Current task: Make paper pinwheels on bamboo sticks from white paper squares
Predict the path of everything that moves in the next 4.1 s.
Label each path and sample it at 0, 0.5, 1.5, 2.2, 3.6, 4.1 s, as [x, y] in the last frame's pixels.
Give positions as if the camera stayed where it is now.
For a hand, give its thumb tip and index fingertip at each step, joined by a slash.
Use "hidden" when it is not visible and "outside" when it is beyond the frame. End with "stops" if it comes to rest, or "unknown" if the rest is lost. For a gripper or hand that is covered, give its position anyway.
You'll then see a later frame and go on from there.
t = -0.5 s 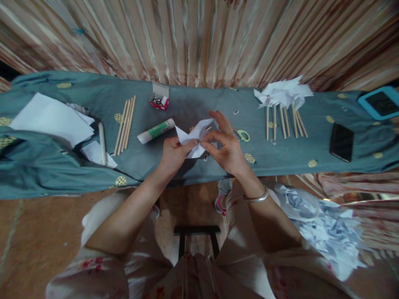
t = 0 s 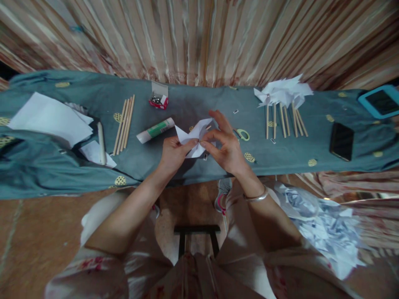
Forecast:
white paper pinwheel: [196, 140] [194, 139] [184, 135] [181, 137] [180, 135] [181, 133]
left hand: [200, 140]/[196, 142] [197, 140]/[194, 142] [189, 138]/[186, 138] [184, 139]/[182, 141] [184, 135]/[179, 133] [184, 136]/[179, 134]
right hand: [201, 144]/[202, 144] [200, 142]/[200, 142] [188, 138]/[195, 125] [183, 139]/[183, 135] [182, 134]/[183, 135] [184, 134]/[184, 136]

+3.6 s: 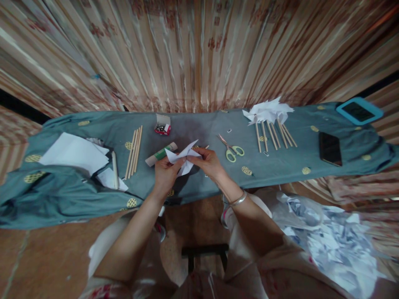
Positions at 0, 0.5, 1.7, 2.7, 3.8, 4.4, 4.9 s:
white paper pinwheel: [184, 158] [184, 156] [199, 159] [202, 168] [203, 161] [199, 164] [199, 164]
bamboo stick: hidden hidden hidden [201, 154] [191, 176] [192, 172] [193, 177]
left hand: [187, 158]/[183, 156] [187, 158]/[183, 156] [188, 164]/[188, 162] [194, 168]/[194, 167] [197, 168]/[193, 179] [194, 172]/[194, 180] [194, 177]/[192, 184]
right hand: [185, 157]/[186, 157] [187, 157]/[187, 157] [201, 161]/[202, 158] [209, 169]/[205, 169] [206, 163]/[205, 162] [210, 167]/[202, 164] [212, 169]/[205, 160]

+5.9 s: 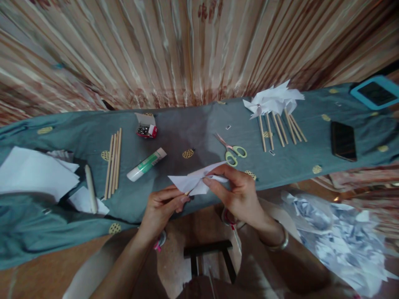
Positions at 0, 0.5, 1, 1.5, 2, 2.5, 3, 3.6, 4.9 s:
white paper pinwheel: [198, 179] [196, 169] [190, 175] [183, 194] [188, 202] [188, 202] [187, 201] [184, 203] [193, 162]
bamboo stick: [184, 199] [177, 208] [172, 219] [175, 244] [181, 254] [184, 250] [184, 250] [184, 248] [186, 203]
small metal thumbtack: hidden [197, 169] [192, 175] hidden hidden hidden hidden hidden [193, 162]
left hand: [189, 197]/[190, 197] [189, 195]/[189, 190] [186, 204]/[185, 196] [185, 226]/[184, 217] [190, 237]/[188, 226] [192, 233]/[189, 225] [191, 234]/[190, 226] [190, 239]/[187, 231] [195, 200]/[188, 189]
right hand: [205, 182]/[205, 181] [198, 172]/[198, 168] [192, 180]/[193, 173] [187, 194]/[189, 194] [194, 200]/[194, 198] [192, 202]/[195, 198] [189, 206]/[195, 197] [186, 207]/[193, 198] [202, 145]/[201, 147]

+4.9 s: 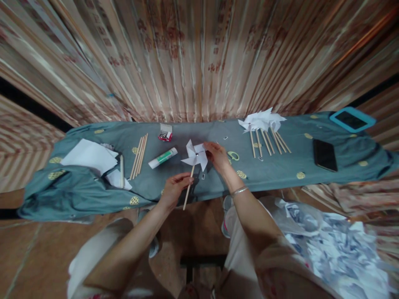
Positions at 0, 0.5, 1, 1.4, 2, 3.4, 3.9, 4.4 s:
white paper pinwheel: [196, 154] [195, 152] [196, 150] [197, 152] [208, 164] [203, 154] [199, 152] [201, 150]
bamboo stick: [190, 183] [188, 182] [187, 181] [189, 183] [192, 191] [191, 186] [191, 183] [193, 182]
small metal thumbtack: [197, 154] [195, 152] [196, 150] [197, 152] [210, 164] [203, 154] [200, 152] [202, 151]
left hand: [196, 178]/[192, 175] [194, 176]/[190, 173] [194, 175]/[190, 171] [196, 178]/[193, 173] [200, 187]/[198, 182] [198, 180]/[195, 175] [199, 176]/[195, 172] [201, 176]/[198, 171]
right hand: [203, 143]/[204, 146] [204, 145]/[205, 148] [207, 141]/[205, 146] [214, 135]/[202, 145] [209, 156]/[207, 155] [211, 151]/[208, 148] [207, 155]/[207, 152] [204, 156]/[206, 152]

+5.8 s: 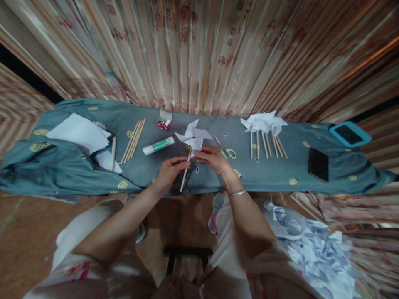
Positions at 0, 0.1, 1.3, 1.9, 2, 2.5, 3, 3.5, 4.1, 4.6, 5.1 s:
white paper pinwheel: [193, 137] [194, 137] [199, 143] [196, 140] [195, 140] [193, 139] [193, 138] [190, 136] [198, 142] [196, 139] [193, 136]
right hand: [193, 153]/[194, 153] [192, 154]/[193, 154] [209, 139]/[210, 143] [207, 142]/[209, 145] [206, 142]/[207, 145] [202, 145]/[202, 147] [195, 147]/[196, 153] [210, 141]/[210, 151] [210, 141]/[210, 145] [206, 142]/[205, 148] [200, 146]/[200, 154]

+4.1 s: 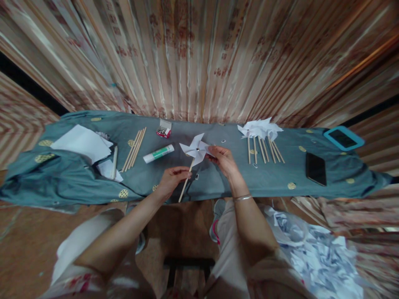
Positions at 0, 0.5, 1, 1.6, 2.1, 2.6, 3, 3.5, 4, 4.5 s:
white paper pinwheel: [197, 149] [195, 147] [192, 145] [192, 144] [191, 144] [196, 149] [197, 149] [192, 147] [189, 146] [188, 144]
small metal thumbtack: [198, 149] [195, 147] [192, 145] [192, 144] [191, 144] [197, 149] [197, 149] [193, 147] [189, 145] [188, 143]
left hand: [194, 174]/[191, 170] [192, 171]/[189, 168] [191, 169]/[187, 166] [192, 169]/[189, 166] [190, 168]/[187, 166] [193, 174]/[190, 170] [192, 174]/[190, 171] [190, 172]/[188, 169] [187, 170]/[184, 168] [187, 169]/[184, 166]
right hand: [209, 148]/[208, 152] [205, 150]/[204, 155] [199, 154]/[199, 161] [193, 157]/[194, 163] [202, 153]/[201, 162] [209, 148]/[207, 150] [212, 146]/[211, 147] [205, 149]/[206, 153] [200, 151]/[201, 157] [194, 154]/[196, 159]

